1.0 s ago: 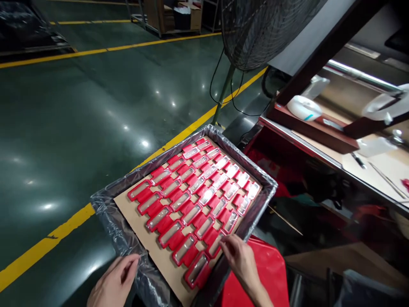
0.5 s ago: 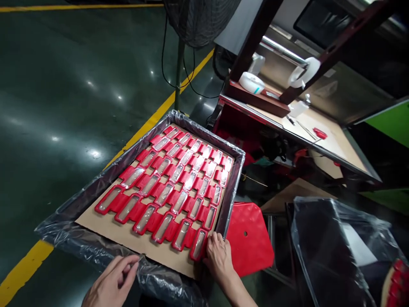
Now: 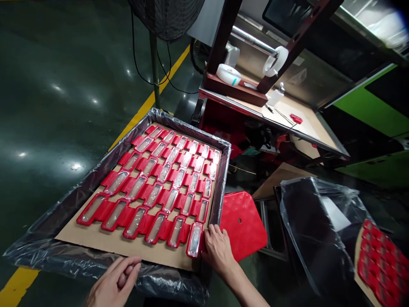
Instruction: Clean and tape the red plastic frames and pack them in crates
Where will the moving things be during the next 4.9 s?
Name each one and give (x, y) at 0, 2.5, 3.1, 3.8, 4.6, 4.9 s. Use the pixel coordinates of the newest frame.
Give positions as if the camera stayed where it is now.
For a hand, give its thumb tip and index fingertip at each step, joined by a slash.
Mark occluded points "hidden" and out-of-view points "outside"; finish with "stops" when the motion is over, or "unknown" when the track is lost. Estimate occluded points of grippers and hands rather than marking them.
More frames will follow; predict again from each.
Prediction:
red plastic frame with window: (195, 240) (256, 252) (263, 250) (251, 225) stops
red plastic frame with window: (177, 232) hidden (203, 260) (232, 210) (231, 214) (231, 214)
right hand: (204, 252)/(205, 234) (273, 269)/(244, 268) (268, 263)/(249, 259) (253, 232)/(257, 229) (200, 242)/(199, 221) (171, 242)/(170, 222)

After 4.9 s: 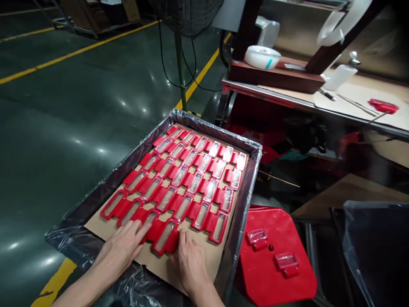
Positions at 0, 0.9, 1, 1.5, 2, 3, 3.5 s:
red plastic frame with window: (166, 236) (238, 261) (244, 264) (252, 265) (307, 281) (335, 293) (330, 291)
red plastic frame with window: (218, 227) (218, 227) (218, 227) (218, 227) (219, 235) (255, 261) (223, 234)
right hand: (177, 257)/(179, 232) (258, 286)/(217, 280) (263, 290)/(223, 285) (268, 286)/(224, 282) outside/(283, 296) outside/(307, 299) outside/(308, 299)

